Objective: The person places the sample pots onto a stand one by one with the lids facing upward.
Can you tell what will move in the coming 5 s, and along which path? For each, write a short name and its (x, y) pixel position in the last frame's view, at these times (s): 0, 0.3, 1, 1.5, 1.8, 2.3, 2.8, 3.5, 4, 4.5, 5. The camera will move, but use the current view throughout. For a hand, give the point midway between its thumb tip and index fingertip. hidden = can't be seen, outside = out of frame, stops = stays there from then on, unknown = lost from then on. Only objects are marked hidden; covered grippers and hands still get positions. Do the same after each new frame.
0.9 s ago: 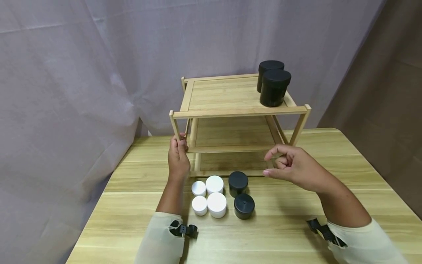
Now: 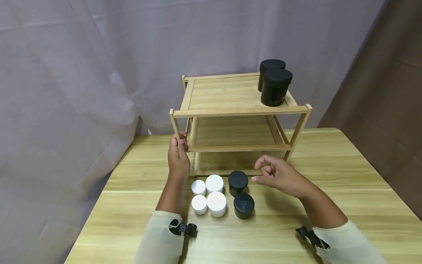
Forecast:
black sample pot with lid: (238, 183) (238, 183) (238, 183) (238, 183) (238, 183) (238, 182) (240, 181) (244, 177) (246, 173) (249, 171) (249, 168)
right hand: (261, 174) (255, 175) (249, 177) (246, 179) (245, 180) (246, 181) (247, 179) (251, 174) (252, 171) (254, 168) (255, 165)

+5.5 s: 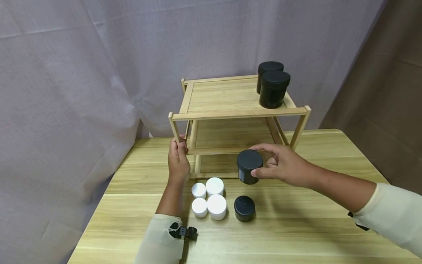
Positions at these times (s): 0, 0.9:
black sample pot with lid: (250, 166) (247, 149)
right hand: (256, 162) (255, 143)

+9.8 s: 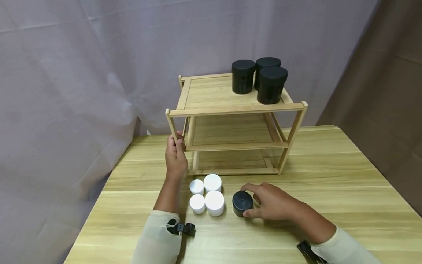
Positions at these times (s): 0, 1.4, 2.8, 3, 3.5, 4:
smaller black sample pot with lid: (243, 204) (243, 202) (238, 186) (237, 183) (238, 173) (240, 158)
right hand: (248, 202) (248, 200) (244, 184) (245, 182) (247, 170) (247, 155)

